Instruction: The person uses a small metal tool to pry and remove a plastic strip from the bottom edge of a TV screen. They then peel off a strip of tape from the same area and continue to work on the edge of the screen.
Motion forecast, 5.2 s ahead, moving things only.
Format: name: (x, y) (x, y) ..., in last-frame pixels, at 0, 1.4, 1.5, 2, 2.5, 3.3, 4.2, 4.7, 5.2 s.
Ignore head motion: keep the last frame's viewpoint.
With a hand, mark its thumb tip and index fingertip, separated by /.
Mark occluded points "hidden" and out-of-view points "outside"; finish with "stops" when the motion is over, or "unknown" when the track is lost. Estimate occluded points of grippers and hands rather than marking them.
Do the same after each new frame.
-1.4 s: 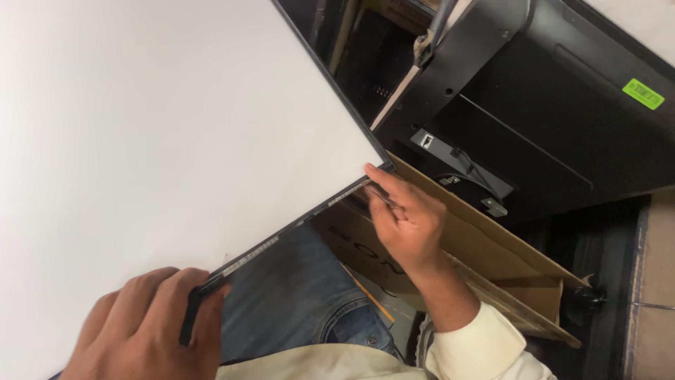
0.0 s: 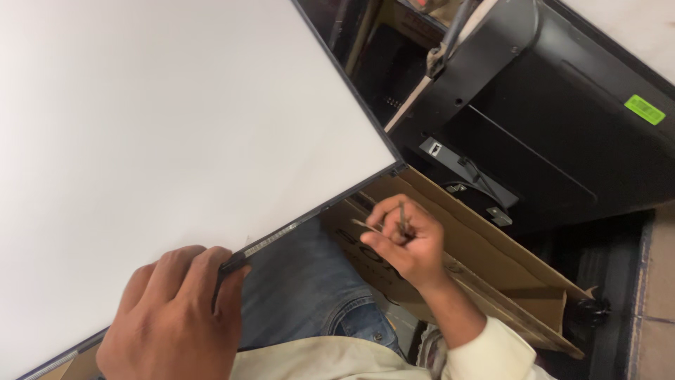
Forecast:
double-ended metal pry tool: (394, 226) (408, 211) (414, 216) (421, 198) (384, 199) (381, 199) (400, 205) (383, 196) (371, 170)
left hand: (235, 274)/(218, 265) (242, 264)/(225, 251) (249, 260)/(228, 249) (331, 229)/(335, 191) (337, 225)/(341, 213) (341, 224)/(338, 207) (295, 229)/(283, 206) (213, 280)/(218, 243) (209, 276)/(211, 237)
right hand: (367, 236)/(390, 237) (385, 225)/(352, 231) (392, 231)/(362, 224) (412, 199)/(411, 191) (386, 200)/(390, 190) (375, 197)/(377, 190) (390, 210)/(389, 198) (340, 202)/(357, 190) (324, 193)/(329, 184)

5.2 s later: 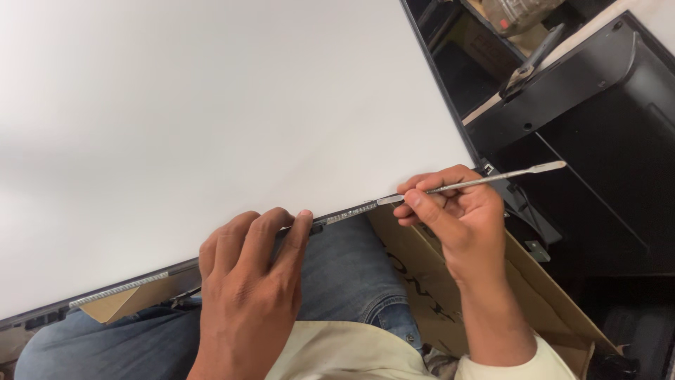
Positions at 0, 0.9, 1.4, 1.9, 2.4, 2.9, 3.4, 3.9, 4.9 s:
double-ended metal pry tool: (471, 183) (497, 237) (511, 199) (563, 227) (568, 199) (515, 212) (458, 196) (443, 189) (376, 205)
left hand: (291, 252)/(304, 214) (298, 247)/(304, 217) (331, 251)/(319, 222) (373, 203)/(365, 214) (391, 228)/(391, 215) (422, 312)/(408, 304) (318, 273)/(324, 242) (319, 270)/(326, 231) (306, 268)/(319, 229)
right hand: (414, 195)/(421, 188) (429, 234)/(422, 229) (489, 203)/(443, 215) (538, 219)/(499, 218) (538, 195)/(510, 203) (460, 223)/(461, 214) (407, 214)/(421, 198) (402, 210)/(406, 201) (368, 228)/(374, 217)

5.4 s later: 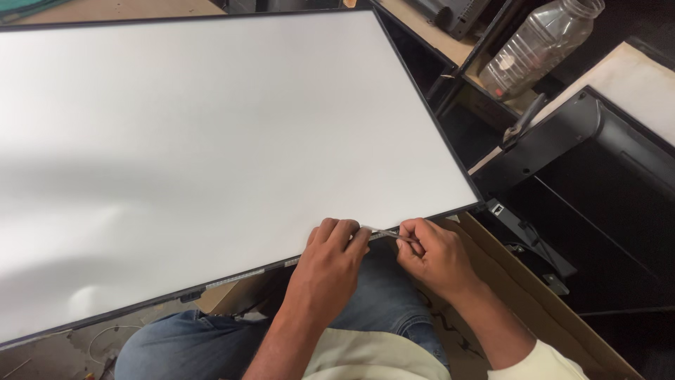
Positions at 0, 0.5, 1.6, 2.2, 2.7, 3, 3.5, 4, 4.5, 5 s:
double-ended metal pry tool: (392, 234) (388, 240) (411, 299) (358, 306) (348, 304) (346, 304) (345, 299) stops
silver tape strip: (380, 234) (381, 233) (382, 311) (256, 325) (232, 327) (215, 328) (183, 330) stops
left hand: (365, 251)/(367, 231) (366, 247)/(367, 228) (396, 334)/(379, 278) (242, 333)/(243, 325) (208, 293)/(209, 310) (209, 316)/(198, 319) (259, 276)/(267, 267) (247, 273)/(259, 261) (243, 282)/(263, 273) (266, 272)/(249, 268)
right hand: (397, 241)/(403, 232) (398, 237)/(398, 228) (396, 307)/(402, 299) (351, 315)/(353, 292) (347, 314)/(349, 303) (345, 314)/(348, 304) (345, 311)/(347, 303) stops

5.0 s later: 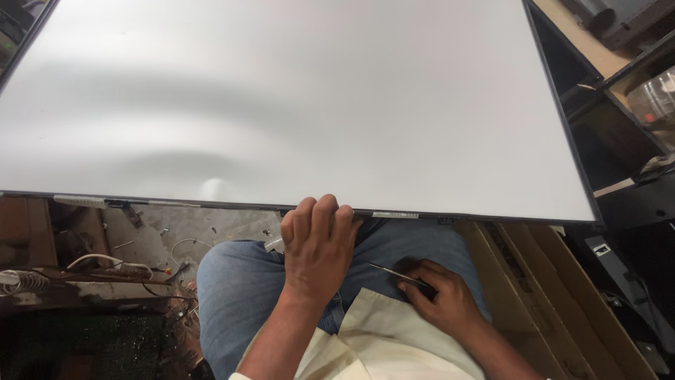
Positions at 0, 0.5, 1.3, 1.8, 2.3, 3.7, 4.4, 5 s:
silver tape strip: hidden hidden (282, 226) (305, 248) (307, 240) (313, 243) stops
left hand: (355, 222)/(346, 211) (341, 219)/(339, 215) (255, 226)/(255, 228) (303, 254)/(298, 236) (314, 251)/(299, 225) (374, 225)/(377, 220) (393, 249)/(392, 245) (351, 273)/(353, 265)

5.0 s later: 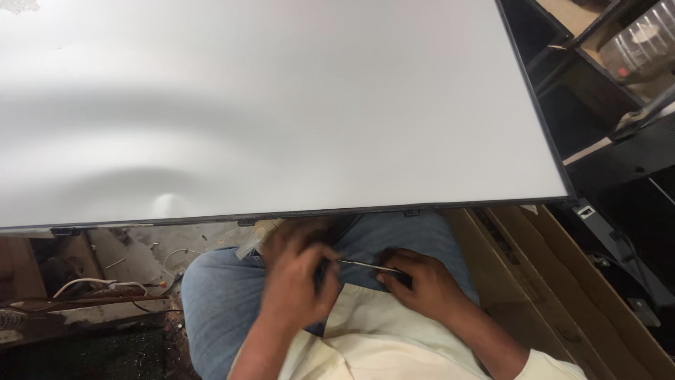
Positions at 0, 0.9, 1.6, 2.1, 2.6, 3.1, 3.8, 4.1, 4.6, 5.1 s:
double-ended metal pry tool: (376, 267) (380, 263) (385, 258) (385, 256) (387, 257) (390, 252) (394, 249) stops
left hand: (329, 269)/(330, 261) (296, 226)/(296, 211) (302, 224)/(295, 212) (311, 225)/(302, 209) (307, 216)/(299, 208) (252, 240)/(236, 209) (241, 222)/(242, 206) (237, 216)/(243, 197) (221, 226)/(206, 208) (171, 225)/(183, 215)
right hand: (382, 280)/(385, 270) (385, 276)/(388, 267) (391, 269)/(393, 263) (391, 267)/(394, 262) (393, 270)/(395, 262) (396, 265)/(398, 255) (397, 261)/(400, 252) stops

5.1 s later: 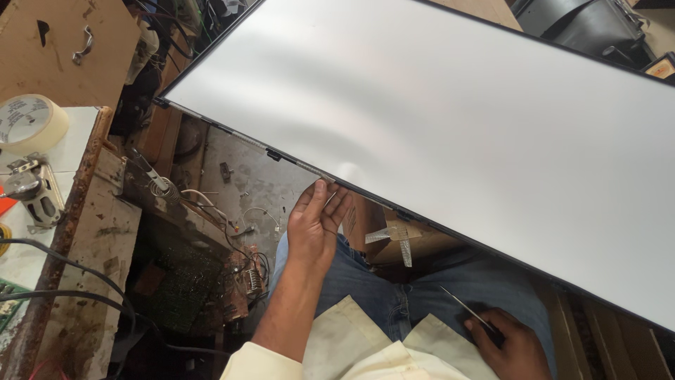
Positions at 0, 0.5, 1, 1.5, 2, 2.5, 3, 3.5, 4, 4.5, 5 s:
silver tape strip: (315, 171) (306, 183) (306, 193) (318, 225) (369, 221) hidden hidden hidden hidden hidden hidden
left hand: (318, 185)/(327, 182) (295, 188)/(323, 186) (295, 199)/(313, 210) (306, 208)/(304, 217) (366, 210)/(371, 217) (387, 215)/(385, 200) (362, 219)/(364, 195) (390, 222)/(391, 211) (376, 226)/(366, 198) (376, 213)/(368, 204) (372, 210)/(368, 210)

